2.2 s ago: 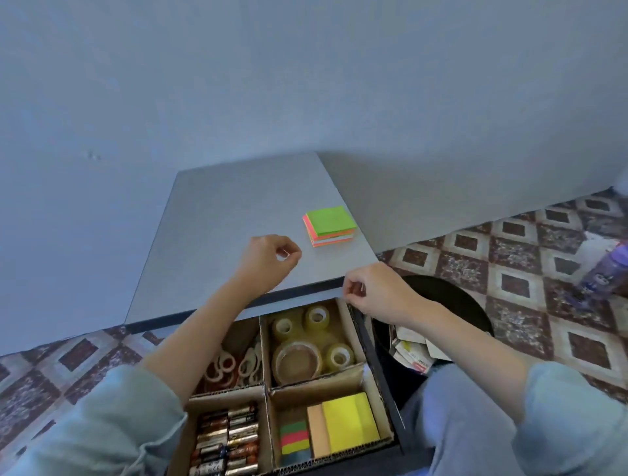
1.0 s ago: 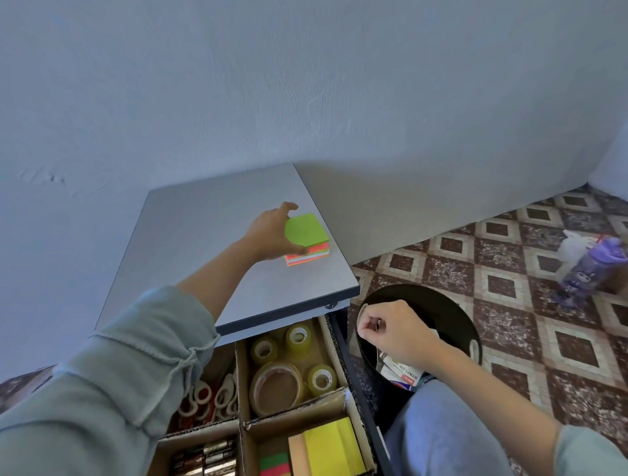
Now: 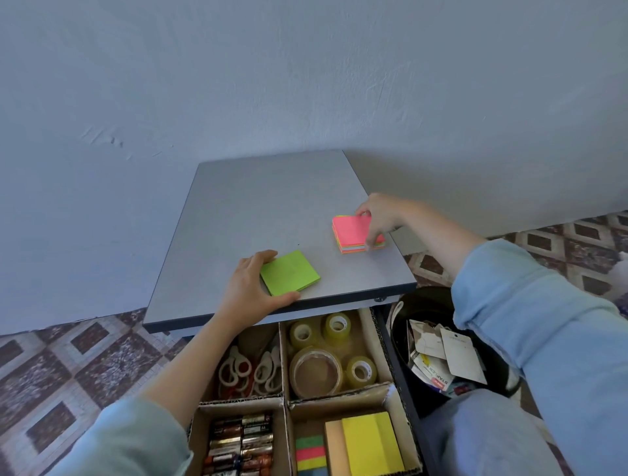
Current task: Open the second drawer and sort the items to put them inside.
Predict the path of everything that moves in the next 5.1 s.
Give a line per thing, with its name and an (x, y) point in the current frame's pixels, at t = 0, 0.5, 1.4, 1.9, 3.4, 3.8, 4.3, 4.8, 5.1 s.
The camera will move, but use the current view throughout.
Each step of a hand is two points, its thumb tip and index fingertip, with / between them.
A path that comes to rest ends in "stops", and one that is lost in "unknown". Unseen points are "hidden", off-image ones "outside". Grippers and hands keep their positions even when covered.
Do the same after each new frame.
green sticky note pad: (289, 274) (289, 272) (344, 430) (373, 436) (372, 445) (372, 445) hidden hidden hidden
pink sticky note pad: (355, 231) (358, 214) (359, 353) (362, 347) (362, 347) (383, 427) (357, 436) (361, 443) (369, 444)
left hand: (298, 293)/(275, 252) (297, 293)/(275, 251) (355, 454)/(353, 417) (377, 469)/(376, 428) (349, 447)/(351, 459) (294, 374)/(288, 348) (305, 368)/(291, 334) stops
right hand: (362, 248)/(356, 212) (360, 235)/(373, 208) (358, 354)/(351, 347) (362, 348)/(354, 344) (360, 348)/(355, 347) (380, 443)/(365, 410) (357, 463)/(333, 415) (358, 441)/(325, 426) (374, 421)/(332, 431)

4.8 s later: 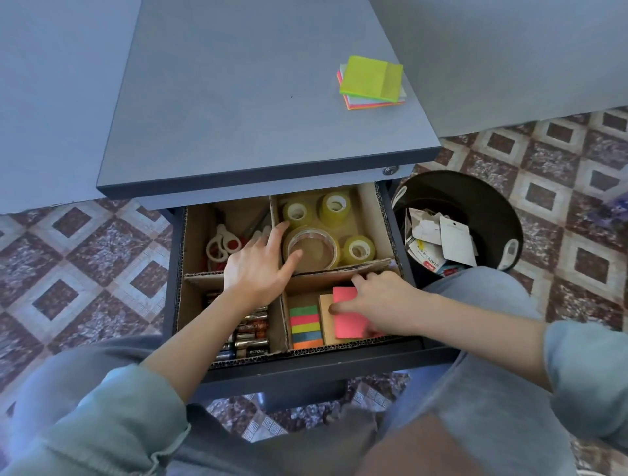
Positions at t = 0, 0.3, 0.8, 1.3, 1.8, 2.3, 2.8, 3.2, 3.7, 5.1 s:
pink sticky note pad: (355, 312) (363, 313) (362, 316) (376, 307) stops
yellow sticky note pad: (372, 78) (372, 78) (372, 78) (372, 78) (372, 78) (372, 78) (379, 80) (359, 59) (288, 117) (277, 101)
white sticky note pad: (373, 97) (373, 97) (373, 97) (373, 97) (373, 97) (373, 97) (373, 97) (373, 97) (373, 97) (399, 72)
left hand: (299, 242)/(285, 210) (297, 242)/(285, 210) (294, 246)/(283, 214) (309, 255)/(293, 223) (315, 132)/(316, 134) (361, 98)/(358, 56) (371, 106)/(382, 42) (360, 90)/(351, 26) (300, 153)/(274, 95) (303, 136)/(273, 92)
right hand: (353, 311)/(320, 298) (371, 294)/(328, 302) (359, 307)/(328, 280) (360, 262)/(360, 273) (409, 134)/(402, 142) (408, 146)/(407, 117) (409, 142)/(406, 114) (409, 144)/(408, 113) (411, 107)/(404, 59) (392, 67)/(388, 75)

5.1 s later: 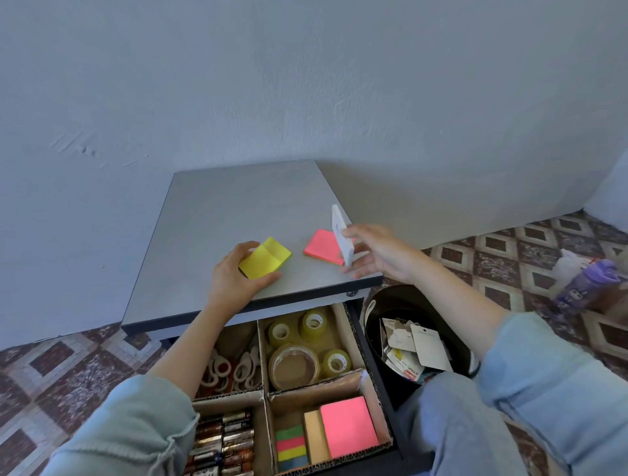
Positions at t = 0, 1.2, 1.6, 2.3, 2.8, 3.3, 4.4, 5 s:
yellow sticky note pad: (264, 259) (345, 420) (347, 415) (338, 415) (338, 415) (338, 415) hidden hidden
white sticky note pad: (342, 235) (348, 335) (347, 327) (346, 329) (346, 333) (344, 420) (343, 424) (343, 426)
left hand: (283, 275)/(261, 247) (355, 431)/(342, 396) (337, 427)/(342, 386) (322, 431)/(323, 445) (310, 379)/(312, 391) (272, 367)/(271, 344) stops
right hand: (336, 234)/(337, 235) (364, 347)/(337, 340) (360, 339)/(338, 333) (359, 340)/(336, 332) (358, 345)/(335, 337) (358, 444)/(322, 403) (348, 403)/(308, 411) (342, 420)/(307, 417)

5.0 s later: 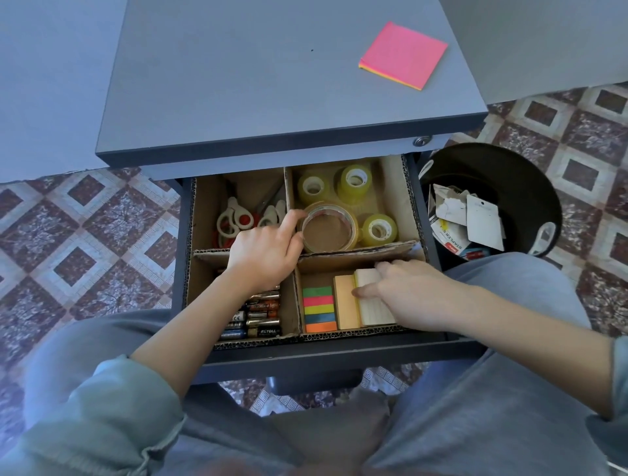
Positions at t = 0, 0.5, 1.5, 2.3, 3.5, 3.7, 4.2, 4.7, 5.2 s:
white sticky note pad: (381, 297) (402, 298) (402, 298) (402, 298) (402, 298) hidden hidden hidden hidden
pink sticky note pad: (403, 56) (403, 56) (403, 56) (409, 69) (383, 288) (392, 295) (395, 296) (390, 288) (390, 288)
left hand: (298, 225)/(300, 205) (300, 225)/(303, 206) (397, 69)/(409, 21) (416, 95)/(401, 36) (394, 319)/(380, 274) (390, 305)/(388, 261) (406, 299)/(416, 253) (351, 313)/(364, 302) (355, 306)/(357, 296)
right hand: (380, 290)/(339, 281) (369, 262)/(341, 254) (456, 114)/(449, 93) (451, 118)/(448, 88) (409, 209)/(417, 170) stops

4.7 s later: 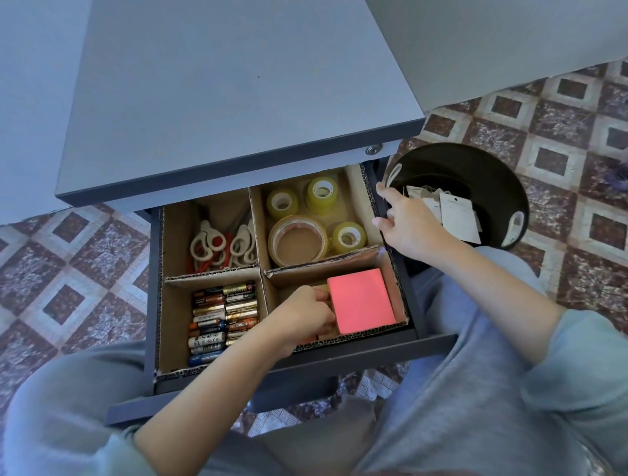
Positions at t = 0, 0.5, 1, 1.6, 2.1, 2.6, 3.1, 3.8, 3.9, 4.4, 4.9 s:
left hand: (325, 323)/(340, 310) (328, 316)/(333, 305) (259, 242)/(264, 226) (259, 244)/(264, 235) (258, 244)/(263, 236) (259, 245)/(263, 236) (257, 241)/(261, 227) (257, 241)/(262, 222) (258, 240)/(263, 222) (263, 271)/(256, 236) (243, 363)/(252, 402)
right hand: (373, 214)/(376, 178) (373, 214)/(376, 178) (319, 296)/(304, 298) (317, 282)/(302, 282) (301, 302)/(288, 298) (301, 302)/(289, 303) (304, 302)/(293, 303) (309, 305)/(296, 304) (308, 302)/(295, 303) (287, 307)/(286, 316) (310, 351)/(309, 399)

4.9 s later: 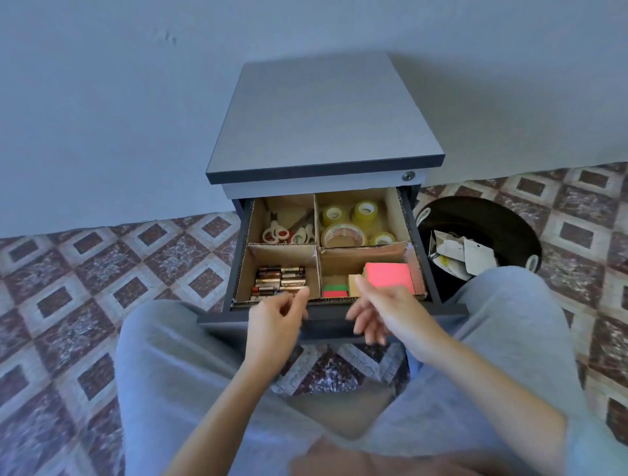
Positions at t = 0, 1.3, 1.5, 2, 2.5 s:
grey drawer with cardboard dividers: (330, 257) (326, 213) (327, 207) stops
left hand: (304, 286)/(304, 317) (305, 206)/(315, 215) (305, 201)/(316, 212) (299, 158)/(292, 132) (280, 196)/(280, 151)
right hand: (353, 277)/(346, 318) (340, 206)/(337, 214) (340, 201)/(339, 209) (358, 150)/(359, 139) (371, 181)/(361, 140)

